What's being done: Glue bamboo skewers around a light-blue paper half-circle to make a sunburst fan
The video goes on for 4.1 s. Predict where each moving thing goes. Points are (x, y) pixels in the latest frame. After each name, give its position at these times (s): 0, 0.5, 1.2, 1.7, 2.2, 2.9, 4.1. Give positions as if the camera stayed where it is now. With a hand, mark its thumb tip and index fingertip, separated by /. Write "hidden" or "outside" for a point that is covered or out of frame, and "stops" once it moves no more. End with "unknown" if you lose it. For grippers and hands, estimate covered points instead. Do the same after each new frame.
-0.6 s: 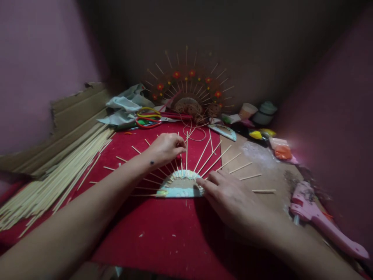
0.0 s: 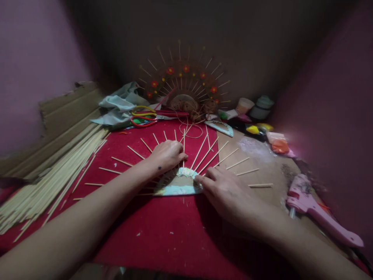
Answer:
bamboo skewer: (184, 149) (185, 148) (186, 148) (185, 148) (185, 148) (190, 146) (193, 149)
left hand: (186, 156)/(179, 160) (186, 156)/(180, 160) (186, 157)/(181, 159) (186, 157)/(181, 159) (184, 152)/(179, 156) (180, 142)/(177, 144) (135, 119)/(123, 120)
right hand: (204, 186)/(200, 188) (204, 186)/(199, 187) (207, 186)/(202, 188) (205, 185)/(200, 188) (206, 186)/(201, 189) (242, 166)/(242, 173) (237, 165)/(233, 171)

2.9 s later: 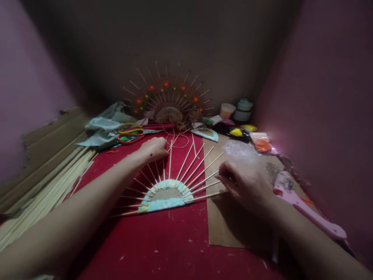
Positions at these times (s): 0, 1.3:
left hand: (167, 154)/(164, 156) (118, 138)/(105, 141)

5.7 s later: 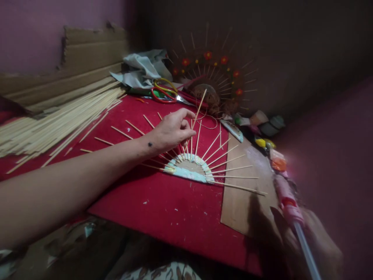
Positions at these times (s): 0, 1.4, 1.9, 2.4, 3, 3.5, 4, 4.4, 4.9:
pink hot glue gun: (288, 201) hidden (290, 213) (293, 213) (297, 213) stops
bamboo skewer: (196, 117) (208, 135) (207, 135) (206, 140) stops
left hand: (193, 133)/(197, 121) (202, 144)/(209, 136) (202, 146)/(204, 140) (194, 133)/(194, 137) (194, 153)/(192, 153) (194, 157)/(192, 156) (196, 161)/(195, 164) (197, 162)/(196, 166) (198, 152)/(203, 157)

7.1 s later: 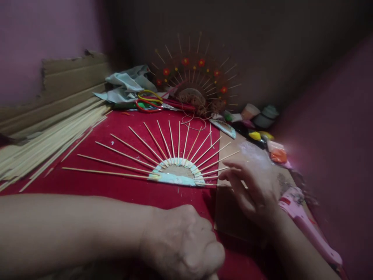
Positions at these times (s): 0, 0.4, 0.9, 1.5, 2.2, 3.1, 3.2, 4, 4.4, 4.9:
left hand: outside/(205, 263) (225, 277)/(203, 257) outside/(203, 256) (221, 276)/(205, 255) (213, 267)/(205, 256) (214, 267)/(208, 255) (214, 266)/(209, 254) (216, 271)/(214, 257) (215, 277)/(207, 266) (225, 269)/(207, 259)
right hand: (231, 175)/(223, 164) (223, 173)/(215, 165) (216, 167)/(207, 155) (209, 164)/(198, 147) (200, 161)/(185, 144) (181, 164)/(165, 146) (179, 164)/(164, 147) (172, 166)/(153, 153) (164, 171)/(141, 159) (171, 169)/(153, 157)

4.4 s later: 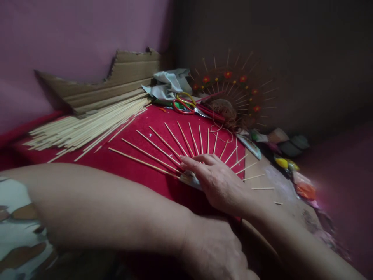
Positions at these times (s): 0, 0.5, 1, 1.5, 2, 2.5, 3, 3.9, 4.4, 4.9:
light-blue edged cardboard half-circle without skewers: (250, 146) (250, 146) (250, 146) (250, 146) (250, 146) (250, 146) (250, 146) (248, 144) (242, 139) (257, 134)
left hand: outside outside (256, 273)/(240, 258) (259, 178)/(249, 192) (233, 165)/(257, 188) (244, 167)/(262, 190) (261, 196)/(237, 194) unknown
right hand: (198, 175)/(179, 157) (217, 177)/(201, 160) (279, 183)/(279, 193) (263, 194)/(254, 191) (255, 188)/(245, 191) (268, 192)/(254, 195) (290, 194)/(273, 197) (259, 148)/(256, 145) (246, 144)/(246, 140) (269, 144)/(260, 134)

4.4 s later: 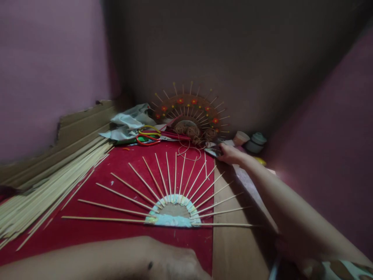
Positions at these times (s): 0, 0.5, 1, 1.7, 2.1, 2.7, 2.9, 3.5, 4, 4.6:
pink hot glue gun: (282, 245) (282, 245) (282, 245) (282, 245) (282, 245) (282, 245) (305, 258) (292, 255) (252, 227) (188, 157)
light-blue edged cardboard half-circle without skewers: (213, 152) (221, 146) (210, 213) (239, 261) outside outside outside outside outside (295, 197)
right hand: (216, 157)/(216, 152) (230, 154)/(222, 146) (226, 213)/(217, 193) (267, 276)/(254, 229) outside outside outside outside outside (295, 203)/(295, 197)

